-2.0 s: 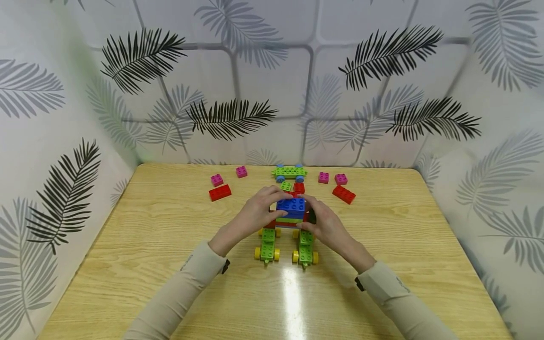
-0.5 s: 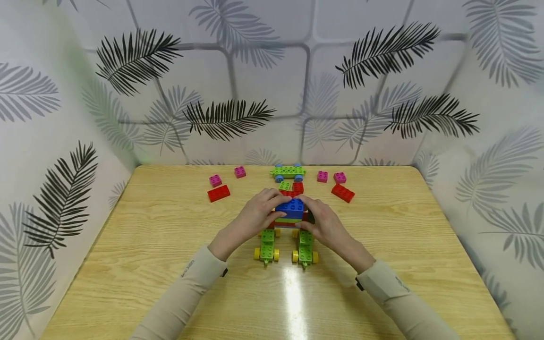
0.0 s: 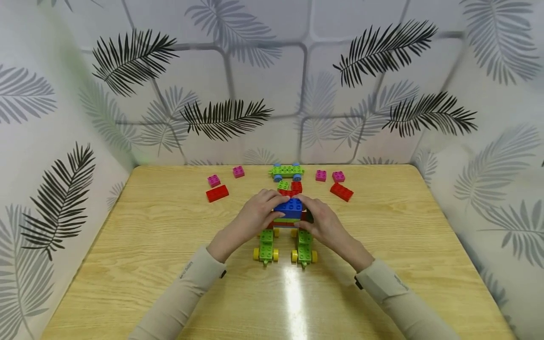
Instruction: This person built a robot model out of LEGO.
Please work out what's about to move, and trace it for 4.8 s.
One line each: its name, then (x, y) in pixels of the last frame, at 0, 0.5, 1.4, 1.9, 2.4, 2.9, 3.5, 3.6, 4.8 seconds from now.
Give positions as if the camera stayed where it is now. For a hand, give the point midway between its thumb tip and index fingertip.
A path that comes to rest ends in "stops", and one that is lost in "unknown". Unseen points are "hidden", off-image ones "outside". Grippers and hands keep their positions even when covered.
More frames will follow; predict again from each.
left hand: (288, 205) (286, 205) (282, 205) (282, 205) (282, 204) (280, 200) (268, 193) (266, 194) (228, 189)

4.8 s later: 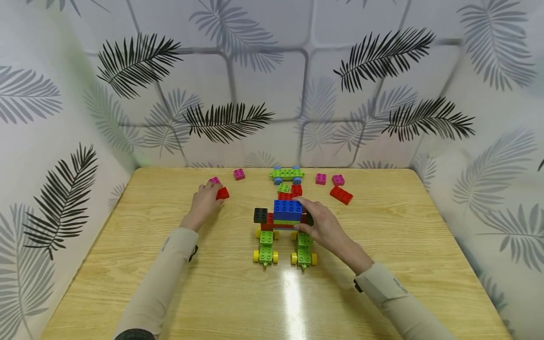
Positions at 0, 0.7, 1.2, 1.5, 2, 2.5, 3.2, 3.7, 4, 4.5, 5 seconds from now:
long red LEGO brick: (221, 194) (227, 195) (251, 188) (265, 194) (274, 203) stops
left hand: (229, 191) (232, 193) (255, 187) (269, 193) (277, 201) (279, 202) stops
right hand: (294, 211) (293, 211) (294, 210) (294, 211) (293, 211) (294, 212) (294, 210) (294, 210) (302, 198) (330, 188) (332, 192)

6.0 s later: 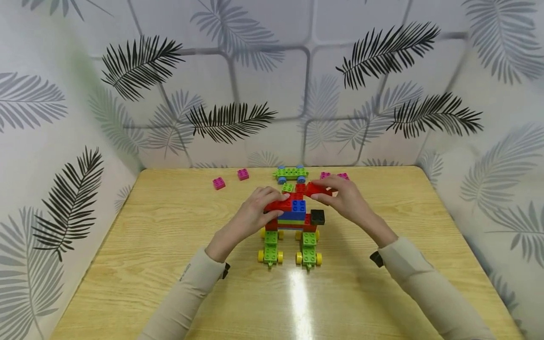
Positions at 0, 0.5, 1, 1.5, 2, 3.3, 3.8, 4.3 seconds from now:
long red LEGO brick: (318, 190) (309, 199) (307, 202) stops
right hand: (310, 189) (300, 197) (297, 200) stops

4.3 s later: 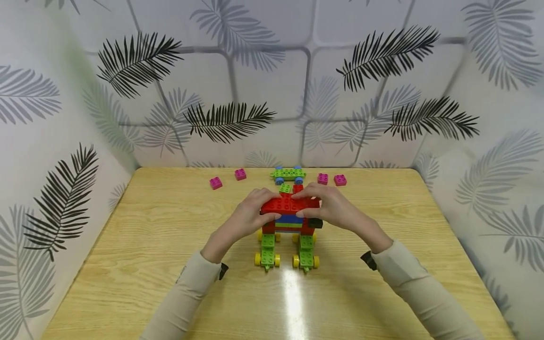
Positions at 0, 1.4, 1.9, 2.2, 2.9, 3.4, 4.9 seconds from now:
right hand: (295, 202) (300, 190) (291, 196) (289, 196) (290, 197) (296, 192) (295, 195)

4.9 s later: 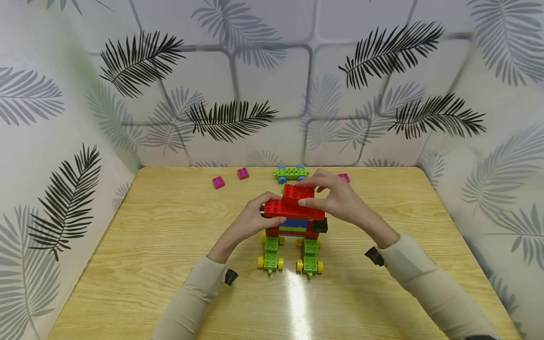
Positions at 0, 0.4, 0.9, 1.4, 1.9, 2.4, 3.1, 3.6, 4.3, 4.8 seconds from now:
long red LEGO brick: (298, 195) (294, 201) stops
right hand: (297, 194) (294, 200) (294, 201) (294, 203) (294, 203) (295, 203) (296, 198) (311, 180) (310, 179) (305, 183)

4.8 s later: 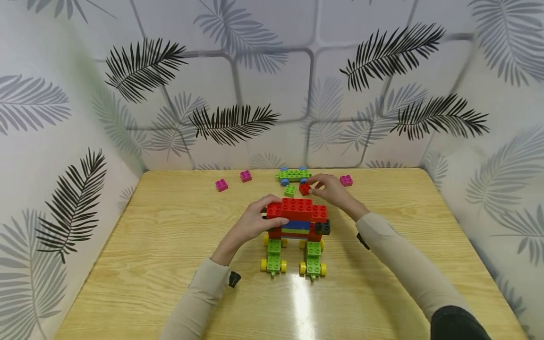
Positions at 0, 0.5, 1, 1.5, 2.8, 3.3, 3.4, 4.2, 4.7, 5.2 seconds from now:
small square red LEGO brick: (305, 189) (305, 189) (304, 192) (308, 192) (299, 195) (296, 199) stops
right hand: (307, 185) (302, 187) (301, 190) (305, 192) (298, 193) (295, 197) (294, 198) (294, 200) stops

